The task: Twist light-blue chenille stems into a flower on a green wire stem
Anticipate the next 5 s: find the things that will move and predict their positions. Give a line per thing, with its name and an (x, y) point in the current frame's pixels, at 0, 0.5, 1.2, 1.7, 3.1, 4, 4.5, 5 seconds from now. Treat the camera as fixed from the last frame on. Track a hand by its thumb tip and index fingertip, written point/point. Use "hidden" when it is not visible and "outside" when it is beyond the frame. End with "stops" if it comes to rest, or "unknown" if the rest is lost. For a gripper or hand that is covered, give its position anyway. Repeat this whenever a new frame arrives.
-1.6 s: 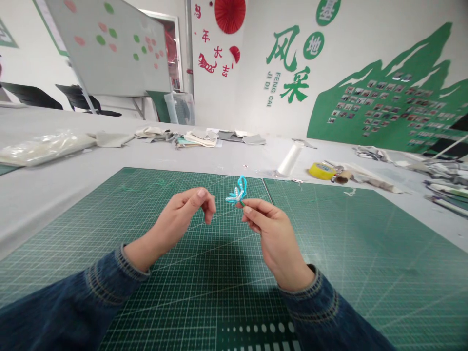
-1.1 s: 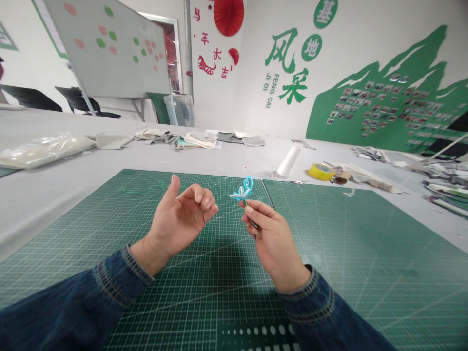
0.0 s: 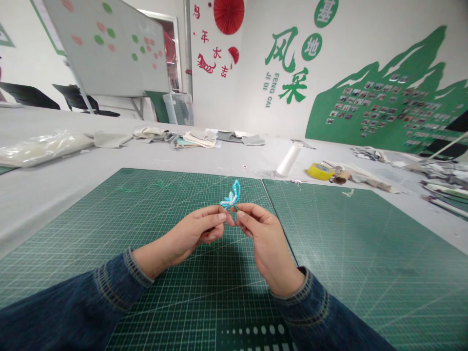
light-blue chenille flower on green wire stem: (233, 198) (237, 197) (266, 182) (256, 186) (273, 181) (285, 178) (287, 178) (294, 181)
left hand: (226, 214)/(231, 225) (230, 217)/(234, 224) (189, 175)/(197, 199) unknown
right hand: (236, 212)/(235, 209) (239, 210)/(238, 206) (266, 197)/(265, 194) (258, 201)/(256, 196) (270, 196)/(270, 191) (280, 193)/(281, 188) (282, 193)/(283, 189) (286, 193)/(289, 190)

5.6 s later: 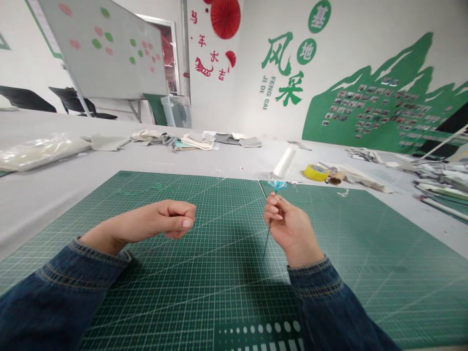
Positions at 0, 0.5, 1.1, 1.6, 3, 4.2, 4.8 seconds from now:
light-blue chenille flower on green wire stem: (276, 186) (290, 186) (287, 185) (287, 183) (297, 186) (250, 187) (244, 191)
left hand: (193, 223)/(175, 233) (194, 220)/(172, 221) (179, 216)/(168, 226) (158, 195)/(151, 199) (219, 216)/(218, 226) (207, 189)/(219, 219) (191, 182)/(206, 205)
right hand: (272, 196)/(277, 196) (280, 197)/(285, 196) (277, 197)/(282, 194) (277, 196)/(281, 193) (286, 196)/(291, 195) (248, 201)/(249, 204) (242, 203)/(243, 207)

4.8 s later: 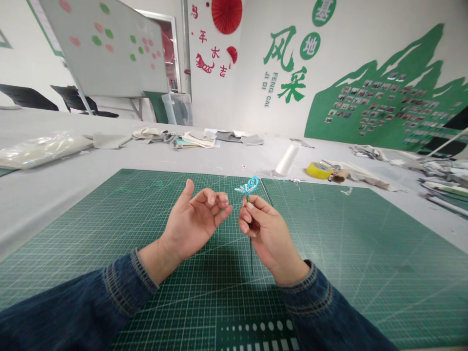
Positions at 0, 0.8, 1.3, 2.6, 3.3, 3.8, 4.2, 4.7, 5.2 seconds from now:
light-blue chenille flower on green wire stem: (248, 189) (241, 192) (238, 195) (211, 226) (224, 208) (209, 232) (229, 199) (226, 204) (215, 226)
left hand: (193, 181)/(209, 204) (231, 206)/(237, 225) (232, 220)/(234, 225) (219, 213)/(219, 215) (218, 222)/(224, 222) (216, 215)/(217, 216) (225, 219)/(223, 222) (221, 222)/(224, 222) (215, 213)/(217, 216)
right hand: (246, 201)/(246, 205) (238, 207)/(239, 211) (238, 208)/(239, 209) (226, 224)/(222, 227) (241, 215)/(231, 221) (227, 227)/(220, 234) (234, 214)/(235, 211) (243, 212)/(231, 213) (232, 222)/(222, 227)

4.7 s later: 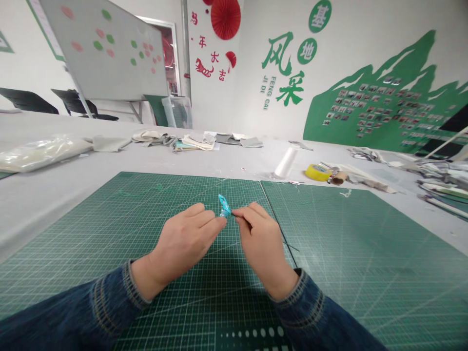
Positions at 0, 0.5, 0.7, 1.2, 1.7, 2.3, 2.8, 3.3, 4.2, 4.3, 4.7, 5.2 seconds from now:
light-blue chenille flower on green wire stem: (225, 208) (214, 229) (209, 233) (227, 205) (220, 212) (211, 231) (215, 219) (229, 205) (211, 234) (210, 237) (226, 207) (229, 204)
left hand: (220, 225)/(223, 225) (214, 217)/(216, 220) (214, 220)/(212, 222) (221, 221)/(215, 224) (216, 226)/(221, 226) (209, 214)/(210, 218) (214, 220)/(213, 222) (228, 227)/(226, 233) (211, 219)/(212, 221) (213, 223)/(211, 225) (219, 222)/(214, 227) (222, 228)/(226, 229)
right hand: (242, 216)/(230, 216) (231, 226)/(220, 231) (226, 227)/(215, 234) (231, 218)/(234, 216) (236, 220)/(226, 223) (225, 230)/(218, 236) (226, 227)/(224, 227) (239, 214)/(234, 213) (230, 229)/(222, 236) (227, 231)/(219, 239) (233, 218)/(234, 218) (232, 214)/(236, 216)

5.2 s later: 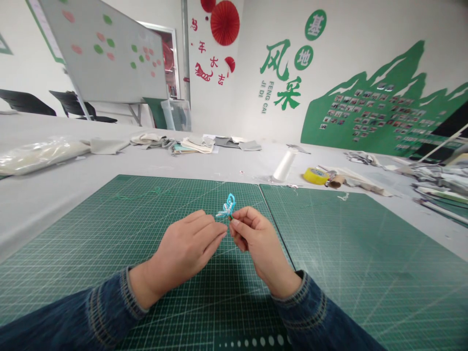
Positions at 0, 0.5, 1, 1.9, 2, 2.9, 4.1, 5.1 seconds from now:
light-blue chenille flower on green wire stem: (228, 209) (227, 212) (220, 231) (231, 208) (234, 205) (219, 222) (235, 206) (256, 198)
left hand: (222, 234)/(225, 234) (220, 235)/(224, 234) (216, 226)/(217, 227) (224, 230)/(219, 235) (227, 235)/(223, 241) (209, 222)/(215, 219) (225, 228)/(222, 233) (219, 228)/(224, 220)
right hand: (231, 219)/(236, 222) (235, 221)/(233, 228) (233, 229)/(230, 240) (234, 218)/(233, 214) (235, 216)/(234, 215) (232, 226)/(228, 232) (238, 215)/(236, 214) (253, 205)/(255, 207)

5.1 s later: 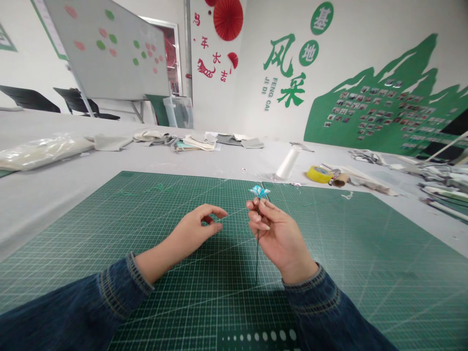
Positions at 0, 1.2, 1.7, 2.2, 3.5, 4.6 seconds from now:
light-blue chenille flower on green wire stem: (260, 194) (278, 190) (293, 190) (312, 189) (257, 196) (241, 200)
left hand: (222, 224)/(227, 216) (187, 200)/(184, 205) (172, 196)/(172, 199) (167, 197)/(168, 201) (234, 222)/(232, 232) (206, 194)/(222, 231)
right hand: (257, 202)/(259, 203) (273, 199)/(275, 200) (287, 197)/(289, 199) (303, 194)/(309, 196) (255, 204)/(255, 208) (242, 211)/(243, 217)

